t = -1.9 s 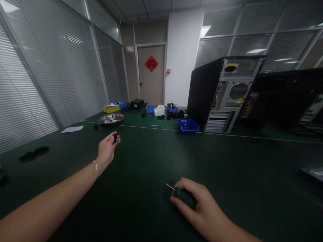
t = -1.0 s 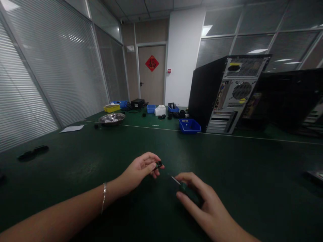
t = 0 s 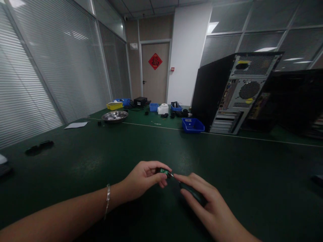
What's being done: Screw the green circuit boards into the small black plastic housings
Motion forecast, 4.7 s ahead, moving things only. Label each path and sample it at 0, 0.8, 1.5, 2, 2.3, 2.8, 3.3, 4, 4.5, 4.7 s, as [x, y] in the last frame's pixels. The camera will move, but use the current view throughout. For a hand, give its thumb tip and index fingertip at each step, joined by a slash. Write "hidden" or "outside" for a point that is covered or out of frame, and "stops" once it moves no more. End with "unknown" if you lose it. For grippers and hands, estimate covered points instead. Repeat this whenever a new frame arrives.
small black plastic housing: [165, 173] [164, 173] [164, 174] [164, 174] [163, 172] [162, 165] [165, 173] [167, 178] [167, 177] [166, 175]
left hand: [168, 177]/[172, 171] [167, 177]/[172, 172] [168, 178]/[174, 172] [168, 179]/[174, 176] [167, 174]/[169, 170] [164, 169]/[168, 160] [165, 175]/[175, 169] [166, 174]/[173, 181] [166, 174]/[172, 177] [165, 172]/[167, 175]
right hand: [183, 191]/[172, 174] [182, 192]/[171, 176] [182, 193]/[170, 179] [181, 195]/[169, 182] [181, 193]/[169, 179] [182, 190]/[173, 176] [182, 191]/[172, 175] [181, 193]/[169, 178] [181, 195]/[169, 180] [182, 191]/[171, 177]

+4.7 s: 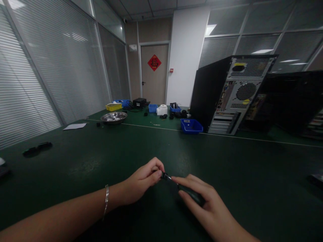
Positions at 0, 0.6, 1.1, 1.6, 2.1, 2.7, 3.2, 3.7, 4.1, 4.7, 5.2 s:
green-handled screwdriver: [188, 192] [189, 187] [189, 186] [186, 200] [192, 185] [190, 191] [187, 195] [186, 192] [187, 194] [189, 189] [187, 190]
small black plastic housing: [165, 175] [164, 206] [164, 204] [165, 182] [170, 188] [172, 192] [171, 194] [148, 150] [123, 137] [151, 154] [165, 172]
small green circuit board: hidden hidden [180, 209] [180, 209] [178, 188] [175, 192] [173, 197] hidden hidden hidden [164, 172]
left hand: [163, 172]/[165, 175] [172, 208]/[179, 210] outside/[171, 198] [166, 198]/[169, 178] [172, 207]/[173, 182] [177, 215]/[176, 188] [176, 212]/[177, 189] [148, 149]/[152, 145] [124, 133]/[125, 133] [151, 152]/[154, 150] [164, 173]/[169, 169]
right hand: [180, 191]/[170, 177] [182, 187]/[173, 175] [182, 188]/[175, 180] [187, 218]/[179, 206] [178, 193]/[176, 189] [177, 196]/[174, 192] [175, 199]/[172, 196] [179, 196]/[170, 181] [179, 200]/[170, 189] [182, 191]/[176, 175] [180, 189]/[169, 173]

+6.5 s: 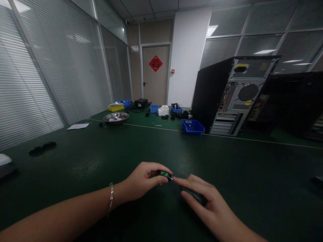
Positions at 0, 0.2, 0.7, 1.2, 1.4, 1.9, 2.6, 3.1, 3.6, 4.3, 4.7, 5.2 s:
green-handled screwdriver: [190, 193] [190, 193] [191, 191] [190, 191] [189, 193] [191, 190] [190, 192] [190, 192] [190, 192] [189, 192] [189, 195] [193, 186]
small black plastic housing: [165, 175] [166, 176] [166, 173] [164, 173] [165, 169] [166, 173] [164, 177] [166, 177] [166, 177] [167, 178] [166, 178] [167, 186]
small green circuit board: [165, 174] [165, 175] [164, 172] [165, 176] [165, 175] [163, 172] [164, 175] [164, 175] [164, 174] [164, 174] [165, 177] [168, 183]
left hand: [168, 181]/[173, 175] [168, 182]/[173, 176] [168, 180]/[173, 172] [168, 184]/[165, 167] [166, 177]/[170, 163] [166, 176]/[174, 172] [167, 181]/[174, 176] [168, 180]/[173, 176] [168, 180]/[173, 176] [169, 180]/[173, 176] [169, 182]/[175, 178] [169, 190]/[171, 182]
right hand: [182, 191]/[171, 177] [182, 191]/[171, 177] [184, 191]/[173, 176] [182, 190]/[171, 175] [182, 191]/[171, 177] [182, 189]/[172, 173] [182, 190]/[171, 176] [182, 190]/[171, 177] [182, 192]/[171, 177] [183, 191]/[171, 176] [182, 195]/[170, 181] [185, 186]/[177, 173]

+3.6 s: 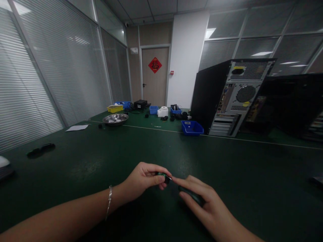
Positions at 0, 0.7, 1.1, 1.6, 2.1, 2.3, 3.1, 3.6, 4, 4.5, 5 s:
green-handled screwdriver: [188, 193] [188, 193] [188, 196] [192, 187] [191, 188] [190, 189] [187, 206] [195, 187] [193, 206] [190, 204] [188, 205]
small black plastic housing: [165, 178] [166, 179] [165, 179] [166, 187] [164, 204] [165, 203] [160, 163] [160, 164] [160, 164] [161, 166] [164, 172]
small green circuit board: [163, 175] [163, 176] [164, 178] [167, 184] [179, 200] [185, 208] [185, 208] [185, 208] [182, 206] [178, 205] [177, 208]
left hand: [167, 181]/[172, 177] [168, 181]/[172, 177] [168, 183]/[174, 179] [168, 191]/[170, 183] [172, 217]/[181, 201] outside/[177, 195] [163, 175]/[161, 159] [162, 174]/[161, 159] [163, 175]/[162, 160] [163, 177]/[163, 161] [166, 185]/[167, 166]
right hand: [181, 193]/[170, 178] [181, 193]/[170, 177] [180, 196]/[168, 182] [184, 187]/[176, 174] [183, 189]/[175, 176] [183, 189]/[176, 180] [181, 212]/[184, 205] [188, 189]/[187, 188] [182, 208]/[186, 205] [186, 209]/[180, 207] [182, 211]/[176, 205]

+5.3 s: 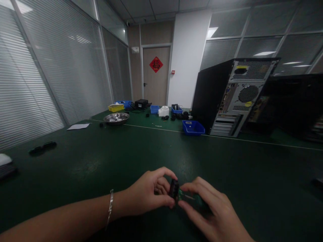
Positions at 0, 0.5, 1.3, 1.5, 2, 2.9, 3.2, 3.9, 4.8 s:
green-handled screwdriver: [201, 202] [200, 205] [195, 210] [195, 204] [196, 214] [190, 192] [190, 191] [191, 191] [190, 194]
small black plastic housing: [174, 189] [175, 197] [175, 193] [164, 165] [130, 137] [169, 177] [164, 174] [165, 174] [166, 179]
small green circuit board: [181, 195] [179, 197] [168, 171] [165, 165] [166, 169] [168, 177] [165, 175] [165, 173] [165, 177]
left hand: [175, 209]/[178, 183] [180, 224]/[179, 192] [178, 202]/[178, 185] [166, 168]/[167, 163] [131, 135]/[133, 137] [167, 175]/[175, 174] [169, 183]/[175, 174] [168, 179]/[172, 173] [169, 182]/[173, 178]
right hand: [183, 203]/[179, 195] [182, 206]/[178, 198] [180, 209]/[172, 196] [184, 201]/[175, 178] [183, 211]/[173, 208] [185, 194]/[175, 179] [185, 193]/[175, 178] [185, 189]/[174, 179] [183, 193]/[171, 183]

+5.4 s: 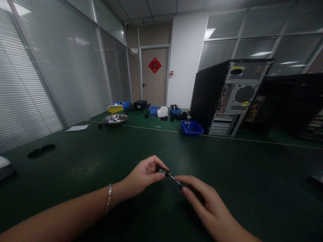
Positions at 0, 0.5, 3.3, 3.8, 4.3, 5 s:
green-handled screwdriver: [188, 191] [188, 191] hidden hidden [176, 231] [185, 194]
small green circuit board: [163, 171] hidden hidden hidden hidden [176, 204]
left hand: [166, 176]/[165, 169] [167, 181]/[171, 172] [169, 184]/[173, 175] [169, 185]/[173, 173] [170, 181]/[173, 175] [171, 182]/[174, 177]

